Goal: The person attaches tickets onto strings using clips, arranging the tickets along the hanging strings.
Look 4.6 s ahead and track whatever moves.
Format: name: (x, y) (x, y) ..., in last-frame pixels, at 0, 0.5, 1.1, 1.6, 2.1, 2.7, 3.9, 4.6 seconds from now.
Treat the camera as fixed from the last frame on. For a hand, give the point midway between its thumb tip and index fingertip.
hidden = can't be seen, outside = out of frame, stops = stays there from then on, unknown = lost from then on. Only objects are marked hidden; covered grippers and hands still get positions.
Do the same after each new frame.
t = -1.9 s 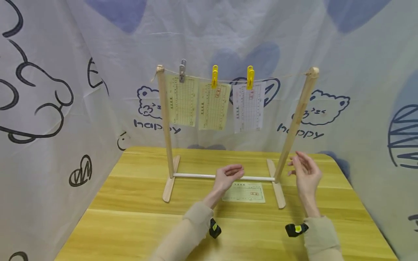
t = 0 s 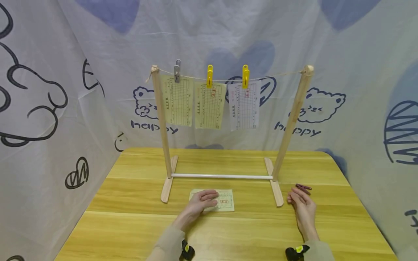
pale green paper ticket: (214, 201) (212, 202) (207, 206) (207, 205) (206, 206) (206, 206) (210, 207) (210, 206)
purple clothespin: (304, 187) (304, 187) (304, 187) (304, 187) (304, 187) (304, 187) (302, 188) (295, 192)
left hand: (215, 193) (222, 186) (216, 188) (217, 191) (218, 193) (217, 193) (215, 190) (216, 190)
right hand: (285, 186) (284, 186) (284, 187) (284, 187) (284, 187) (284, 187) (294, 190) (293, 191)

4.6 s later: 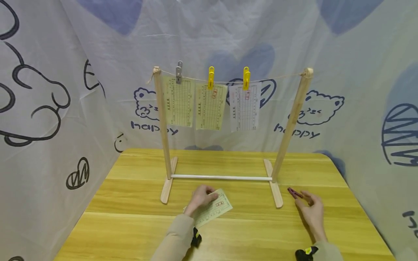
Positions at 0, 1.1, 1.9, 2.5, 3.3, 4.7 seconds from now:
pale green paper ticket: (210, 207) (210, 208) (210, 208) (211, 208) (217, 204) (241, 181)
purple clothespin: (295, 193) (294, 193) (301, 192) (298, 187) (300, 177) (304, 148)
left hand: (215, 191) (216, 191) (215, 191) (215, 190) (218, 183) (233, 156)
right hand: (292, 192) (291, 192) (301, 186) (298, 180) (301, 171) (305, 142)

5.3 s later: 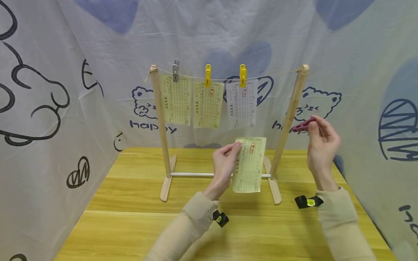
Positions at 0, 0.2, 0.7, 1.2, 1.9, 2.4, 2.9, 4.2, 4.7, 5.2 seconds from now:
pale green paper ticket: (249, 165) (252, 159) (260, 148) (263, 137) (270, 125) (272, 117) (275, 112) (276, 108) stops
purple clothespin: (302, 126) (303, 120) (303, 106) (304, 93) (303, 71) (298, 64) (292, 61) (284, 66) (283, 69) (283, 71)
left hand: (239, 143) (241, 138) (247, 127) (249, 115) (254, 106) (256, 98) (260, 94) (260, 90) stops
right hand: (304, 120) (304, 114) (302, 101) (303, 88) (299, 65) (293, 57) (287, 54) (277, 60) (275, 61) (274, 62)

